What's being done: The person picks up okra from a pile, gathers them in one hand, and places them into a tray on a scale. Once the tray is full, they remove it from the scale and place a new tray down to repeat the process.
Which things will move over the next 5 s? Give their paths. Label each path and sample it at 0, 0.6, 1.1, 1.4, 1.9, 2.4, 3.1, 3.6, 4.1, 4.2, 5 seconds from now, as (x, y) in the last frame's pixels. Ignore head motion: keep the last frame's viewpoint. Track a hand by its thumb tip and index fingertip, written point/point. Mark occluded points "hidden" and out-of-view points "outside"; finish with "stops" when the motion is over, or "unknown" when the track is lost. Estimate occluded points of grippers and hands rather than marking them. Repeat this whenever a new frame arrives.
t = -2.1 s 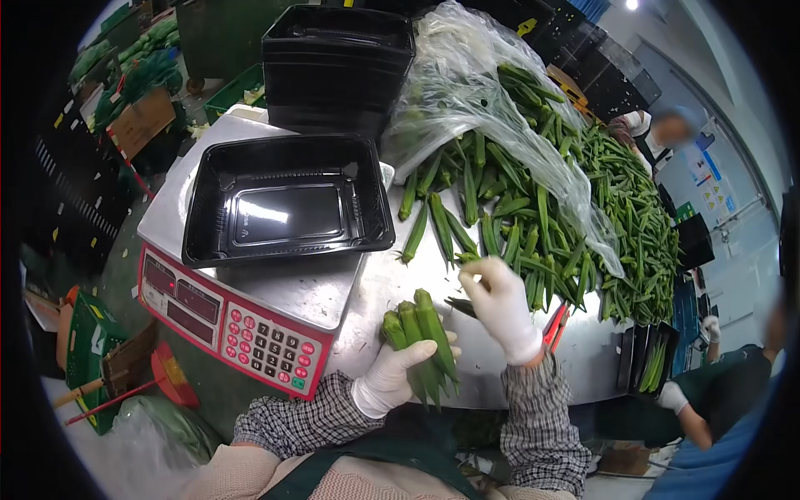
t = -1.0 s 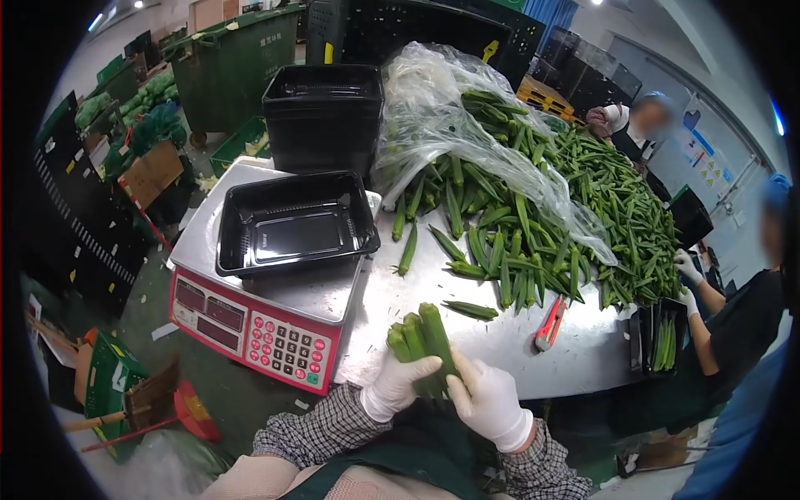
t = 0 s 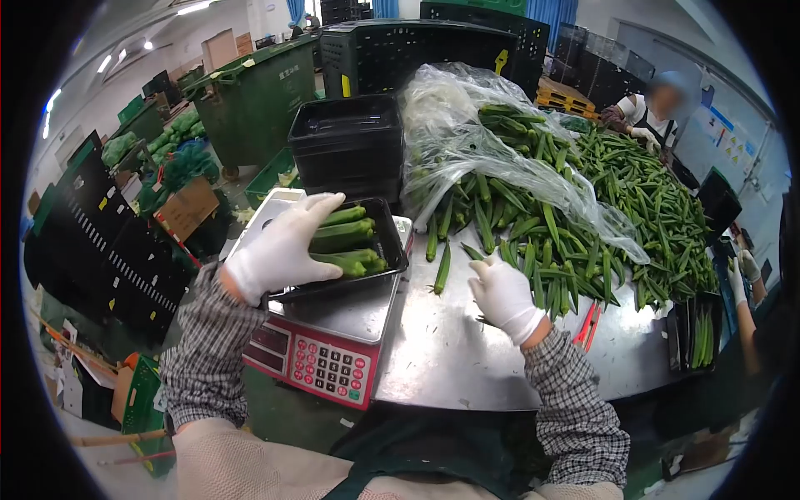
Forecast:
bunch of green okra: hidden (480, 334) (448, 382) (471, 377) (475, 364) stops
slender okra pod: (474, 252) (474, 252) (485, 251) (591, 323) hidden hidden hidden hidden hidden hidden hidden
left hand: (330, 262)/(341, 196) (470, 379)/(461, 337) (448, 357)/(460, 350) (475, 351)/(484, 345) (479, 339)/(490, 336) (474, 337)/(492, 338) (474, 336)/(490, 333) (474, 337)/(493, 333) (470, 333)/(484, 330) (474, 340)/(486, 333) (476, 350)/(487, 332)
right hand: (474, 281)/(473, 267) (477, 346)/(473, 322) (482, 260)/(486, 254) (592, 345)/(592, 330) (553, 317)/(557, 306) (616, 415)/(620, 399) (546, 260)/(532, 261) (518, 270)/(524, 256) (513, 330)/(510, 319) (520, 291)/(521, 283) (611, 393)/(618, 382)

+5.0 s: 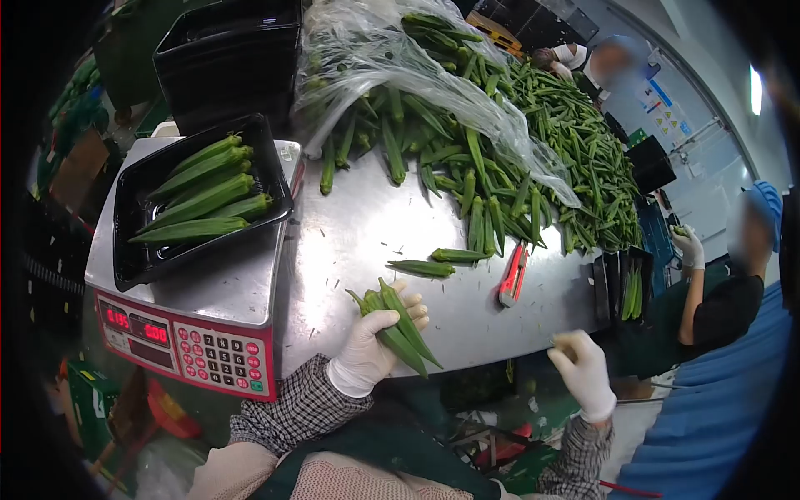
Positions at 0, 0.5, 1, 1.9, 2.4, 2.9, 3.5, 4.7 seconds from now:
bunch of green okra: (396, 327) (398, 325) (397, 324) (402, 329) (421, 350) (414, 337) (190, 156) (200, 186)
dark green okra pod: (422, 267) (422, 267) (419, 268) (428, 205) stops
left hand: (394, 314)/(403, 286) (398, 301)/(404, 283) (396, 305)/(401, 285) (401, 305)/(411, 290) (427, 330)/(440, 314) (416, 319)/(429, 292) (205, 217)/(210, 66) (172, 219)/(179, 180)
right hand: (553, 355)/(559, 343) (471, 272)/(460, 275) (435, 280)/(434, 269) (507, 255)/(506, 252) (449, 309)/(440, 288) (496, 249)/(494, 243) (445, 316)/(444, 309) (445, 285)/(456, 247)

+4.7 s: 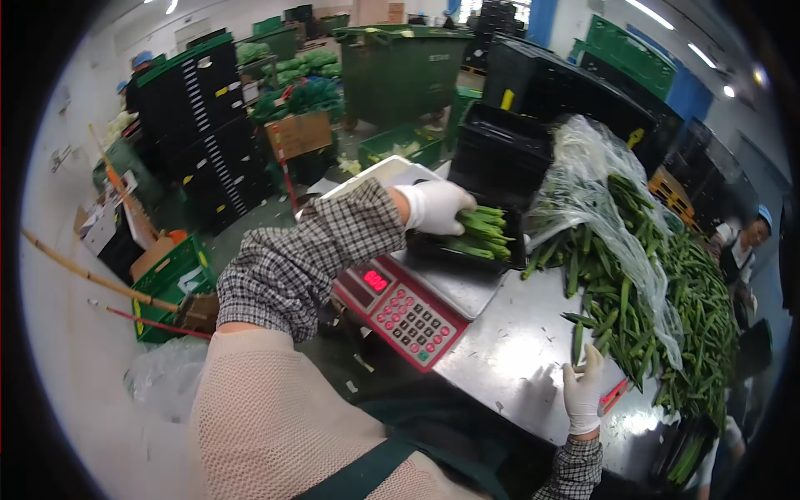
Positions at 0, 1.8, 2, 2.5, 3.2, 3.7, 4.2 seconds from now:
black plastic tray: (469, 237) (469, 237) (469, 237) (469, 237) (528, 258) (650, 436) (656, 435)
black plastic tray: (506, 132) (506, 132) (506, 132) (506, 132) (516, 151) (519, 170) (467, 228)
bunch of green okra: (475, 247) (475, 247) (475, 247) (475, 247) (521, 257) (644, 439) (644, 441)
bunch of green okra: (481, 225) hidden (250, 164) (471, 126) (506, 131) (465, 174) (449, 208)

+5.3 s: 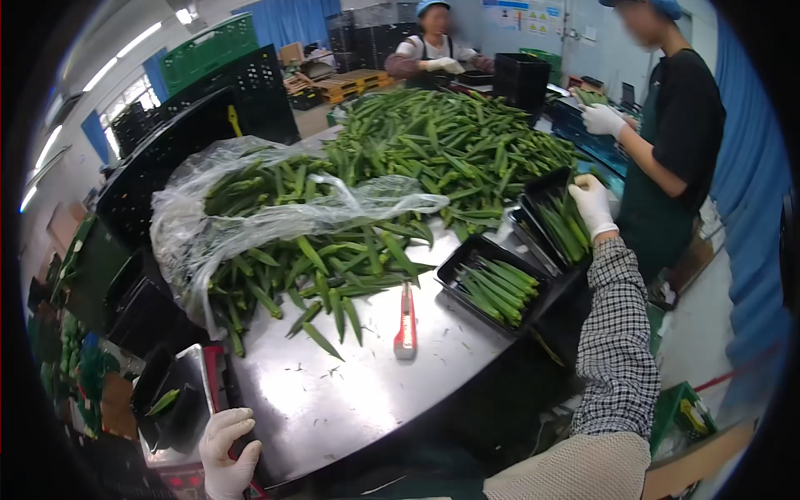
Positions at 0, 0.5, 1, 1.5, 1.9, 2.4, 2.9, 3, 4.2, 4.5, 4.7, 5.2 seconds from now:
clear plastic bag: (256, 212) (256, 212) (256, 212) (256, 212) (256, 212) (256, 212) (256, 212) (256, 212) (224, 220) (222, 224) (223, 236) (227, 238)
left hand: (261, 445)/(252, 426) (351, 459)/(350, 443) (371, 430)/(369, 416) (371, 409)/(371, 397) (373, 415)/(374, 406) (376, 416)/(378, 409) (376, 415)/(377, 407) (375, 414)/(377, 406) (319, 437)/(321, 430) stops
right hand: (569, 187)/(573, 183) (579, 198)/(578, 193) (608, 256)/(631, 208) (439, 147)/(442, 134) (396, 220)/(397, 206) (587, 213)/(591, 205) (669, 156)/(700, 125) (693, 123)/(728, 97) (307, 153)/(306, 141) (310, 163)/(318, 165) (340, 73)/(339, 66) (321, 228)/(323, 228)

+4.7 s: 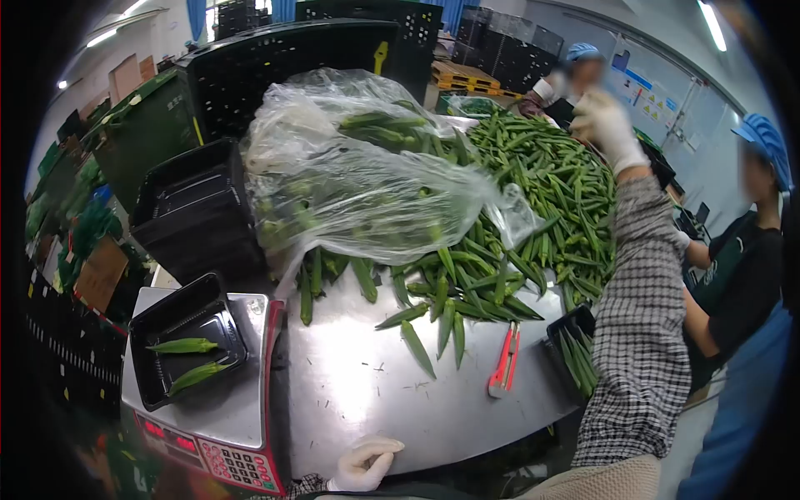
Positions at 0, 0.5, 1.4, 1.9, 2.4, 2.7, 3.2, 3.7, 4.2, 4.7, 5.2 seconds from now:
bunch of large okra: hidden hidden hidden hidden hidden hidden hidden hidden (398, 278) (389, 311) (389, 311)
long okra pod: hidden hidden hidden hidden hidden hidden hidden hidden hidden (480, 367) (543, 428)
left hand: (390, 456)/(397, 450) (394, 456)/(400, 450) (405, 448)/(411, 441) (410, 428)/(415, 422) (408, 427)/(414, 424) (407, 426)/(413, 422) (408, 430)/(413, 424) (409, 434)/(415, 425) (413, 441)/(417, 433) (396, 441)/(406, 438) (392, 443)/(404, 443)
right hand: (576, 104)/(573, 95) (476, 236)/(471, 233) (513, 196)/(511, 182) (470, 191)/(483, 191) (446, 186)/(453, 181) (440, 194)/(439, 188) (446, 190)/(448, 184) (430, 231)/(425, 219) (404, 308)/(410, 265) (467, 364)/(474, 350) (588, 431)/(587, 435)

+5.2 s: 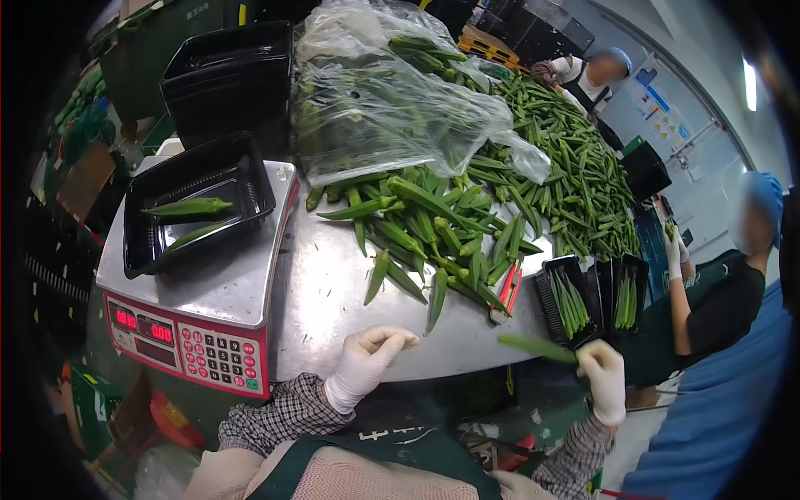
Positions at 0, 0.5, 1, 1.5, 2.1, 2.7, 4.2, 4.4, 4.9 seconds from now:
bunch of large okra: (422, 199) (422, 199) (439, 254) (385, 329) (382, 327) (384, 332) (379, 343) stops
long okra pod: hidden hidden hidden hidden hidden hidden (443, 314) (406, 355) (399, 346)
left hand: (401, 336)/(411, 339) (390, 326)/(405, 329) (380, 326)/(397, 324) (378, 312)/(395, 305) (383, 315)/(399, 304) (382, 320)/(397, 306) (375, 323)/(394, 308) (393, 342)/(407, 322) (375, 324)/(394, 306)
right hand: (581, 356)/(581, 360) (469, 229)/(468, 207) (458, 296)/(436, 294) (475, 287)/(481, 268) (429, 360)/(422, 344) (523, 293)/(521, 281) (473, 310)/(459, 296) (409, 299)/(401, 279) (440, 221)/(444, 210)

